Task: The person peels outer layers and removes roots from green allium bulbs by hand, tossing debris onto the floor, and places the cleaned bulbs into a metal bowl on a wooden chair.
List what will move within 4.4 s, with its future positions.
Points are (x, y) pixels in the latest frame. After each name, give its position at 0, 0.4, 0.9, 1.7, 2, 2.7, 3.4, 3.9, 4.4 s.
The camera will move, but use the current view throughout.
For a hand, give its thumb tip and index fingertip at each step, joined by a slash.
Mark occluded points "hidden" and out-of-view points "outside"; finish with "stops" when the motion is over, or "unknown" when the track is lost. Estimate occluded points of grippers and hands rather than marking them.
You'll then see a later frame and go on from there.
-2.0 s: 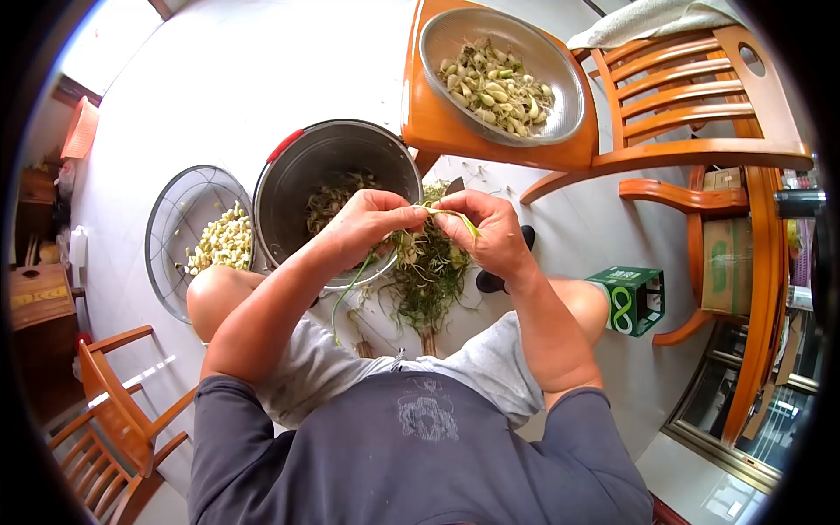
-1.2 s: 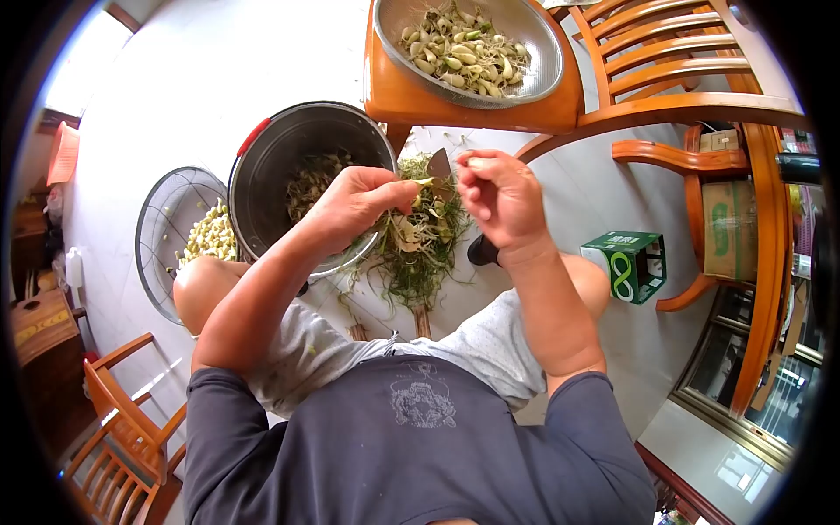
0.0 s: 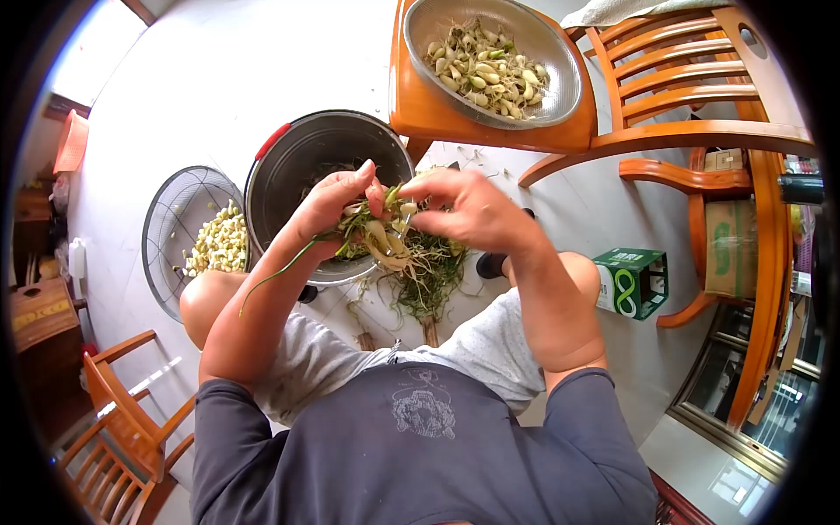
bunch of green allium bulbs with roots: (374, 230) (367, 230) (364, 227) (403, 224) (410, 229) (400, 219) (410, 233) (408, 240) (402, 245)
small allium bulb with thin roots: hidden hidden hidden hidden hidden (423, 194) (429, 204) (500, 118) hidden
left hand: (366, 162)/(374, 208) (355, 166)/(364, 208) (362, 187)/(360, 195) (417, 195)/(423, 192) (424, 202)/(426, 201) (406, 187)/(409, 191) (426, 223)/(429, 221) (425, 226)/(422, 228) (423, 221)/(421, 224)
right hand: (417, 218)/(403, 198) (398, 225)/(393, 220) (429, 208)/(428, 215) (463, 183)/(455, 182) (443, 207)/(439, 208) (435, 200)/(436, 192) (437, 206)/(436, 202) (510, 120)/(503, 114) (464, 192)/(453, 184)

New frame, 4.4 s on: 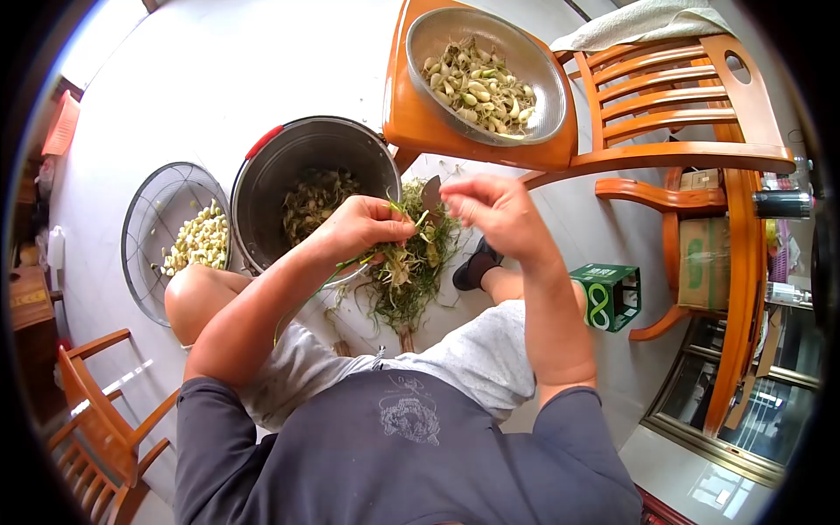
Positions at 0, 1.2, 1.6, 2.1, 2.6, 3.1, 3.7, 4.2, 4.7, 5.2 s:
bunch of green allium bulbs with roots: (391, 249) (419, 224) (523, 210) (509, 221) (493, 222) (499, 232) (437, 238) (461, 242) (462, 244) (487, 243)
left hand: (412, 227)/(410, 231) (398, 203)/(404, 207) (404, 214)/(417, 208) (422, 292)/(441, 279) (397, 282)/(426, 254) (420, 245)/(429, 234) (429, 234)/(430, 210) (429, 256)/(429, 244) (436, 264)/(437, 261) (416, 265)/(413, 261)
right hand: (454, 201)/(444, 193) (443, 232)/(433, 226) (539, 209)/(522, 215) (514, 217)/(501, 228) (499, 218)/(488, 227) (502, 220)/(489, 226) (427, 254)/(427, 250) (459, 255)/(460, 266) (460, 261)/(461, 266) (483, 254)/(481, 264)

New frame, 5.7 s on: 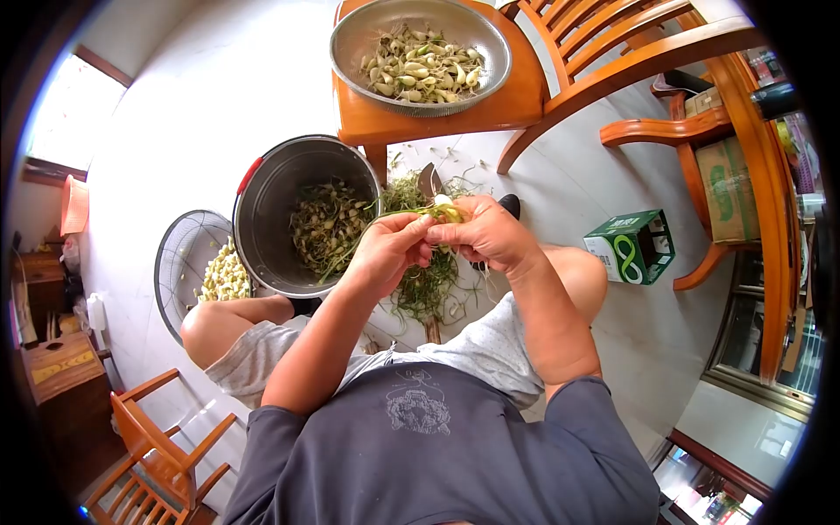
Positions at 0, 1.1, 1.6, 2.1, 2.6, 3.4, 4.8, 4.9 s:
bunch of green allium bulbs with roots: (442, 213) (461, 201) (436, 193) (425, 201) (434, 199) (438, 188) (486, 165) (487, 164)
left hand: (424, 215)/(434, 229) (454, 193)/(442, 188) (418, 195)/(416, 187) (425, 210)/(418, 205) (421, 214)/(412, 223) (430, 211)/(425, 205) (405, 70)/(389, 74) (435, 88)/(421, 93)
right hand: (435, 227)/(436, 227) (464, 177)/(442, 182) (449, 204)/(437, 207) (436, 208)/(423, 201) (438, 199)/(435, 208) (443, 194)/(446, 197) (489, 152)/(480, 165) (489, 151)/(480, 164)

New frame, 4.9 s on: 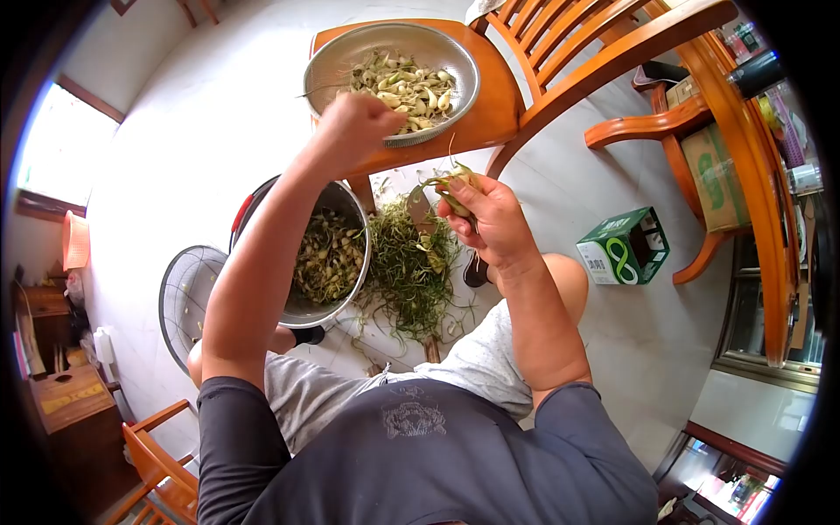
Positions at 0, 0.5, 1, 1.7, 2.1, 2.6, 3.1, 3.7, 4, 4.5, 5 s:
bunch of green allium bulbs with roots: (454, 190) (442, 203) (448, 213) (437, 67) (436, 62) (440, 57) (440, 53) (413, 144) (396, 186) (399, 191) (406, 209)
left hand: (400, 121)/(388, 126) (419, 210)/(416, 212) (406, 225)/(414, 221) (390, 229)/(379, 231) (319, 96)/(313, 93) (321, 102)/(325, 107) (416, 261)/(409, 264) (387, 150)/(395, 140) (362, 158)/(373, 158) (379, 168)/(382, 171) (391, 205)/(391, 201)
right hand: (455, 177)/(448, 191) (441, 202)/(433, 212) (453, 213)/(449, 222) (426, 67)/(428, 71) (425, 63)/(427, 69) (435, 51)/(429, 60) (433, 49)/(424, 63) (411, 147)/(401, 159) (418, 183)/(402, 197) (405, 199)/(402, 210) (416, 220)/(409, 227)

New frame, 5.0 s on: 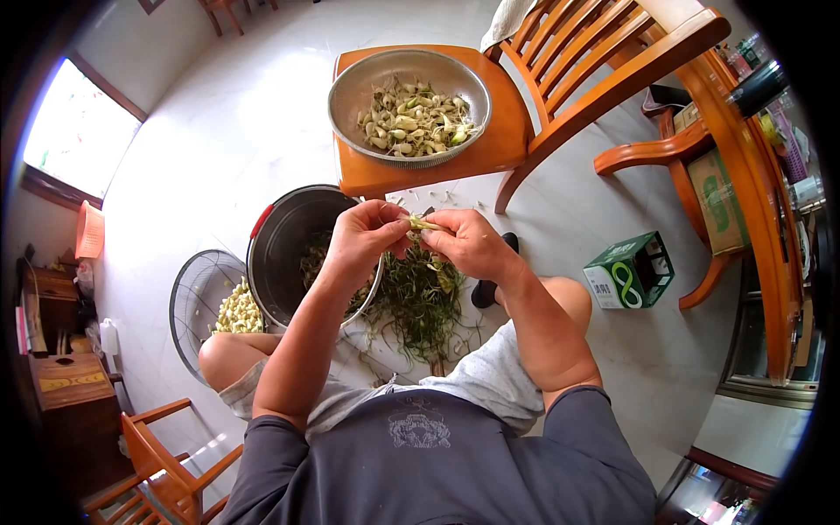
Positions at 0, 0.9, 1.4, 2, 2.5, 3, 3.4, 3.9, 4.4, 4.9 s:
bunch of green allium bulbs with roots: (419, 224) (413, 248) (413, 265) (426, 235) (420, 225) hidden hidden hidden hidden hidden
left hand: (406, 220)/(405, 217) (382, 242)/(389, 232) (398, 270)/(400, 266) (411, 303)/(405, 306) (390, 268)/(382, 277) (412, 86)/(390, 79) (296, 246)/(300, 242) (296, 271)/(299, 255) (301, 288)/(307, 263) (317, 276)/(320, 254)
right hand: (428, 235)/(420, 242) (416, 257)/(419, 263) (414, 274)/(418, 278) (423, 243)/(412, 245) (423, 231)/(420, 232) (426, 105)/(431, 94) (436, 264)/(436, 264) (429, 272)/(431, 267) (455, 304)/(455, 306) (455, 349)/(461, 352)

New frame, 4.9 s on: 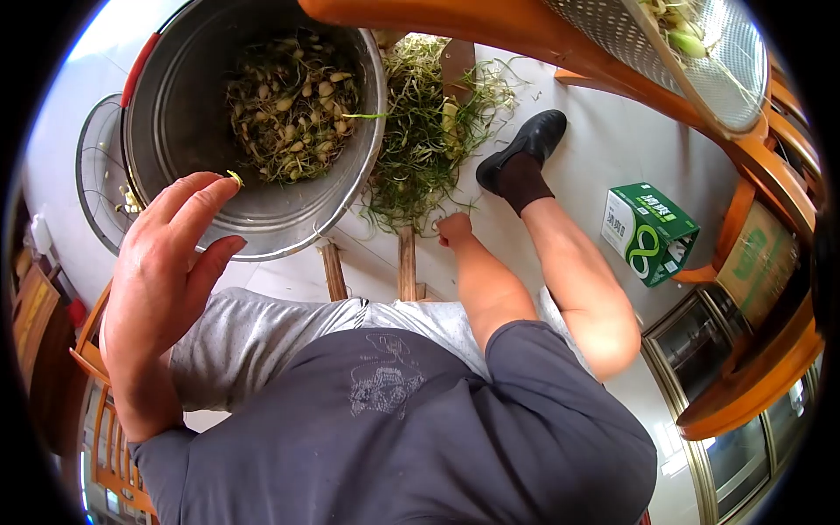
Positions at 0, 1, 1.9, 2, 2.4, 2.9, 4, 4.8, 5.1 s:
green allium bulb with leafy stalk: hidden (403, 188) (449, 232) (458, 265) (477, 318) (399, 287) (398, 304) (368, 320) (495, 449)
left hand: (228, 241)/(228, 185) (212, 262)/(208, 204) (383, 296)/(385, 267) (448, 292)/(451, 263) (465, 327)/(455, 312) (388, 315)/(391, 292) (401, 325)/(397, 297) (371, 340)/(373, 317) outside/(498, 370)
right hand: (434, 223)/(440, 231) (399, 193)/(408, 186) (449, 244)/(455, 239) (451, 288)/(455, 275) (459, 339)/(470, 317) (470, 273)/(475, 245) (430, 309)/(423, 295) (471, 274)/(454, 266) (439, 288)/(426, 272)

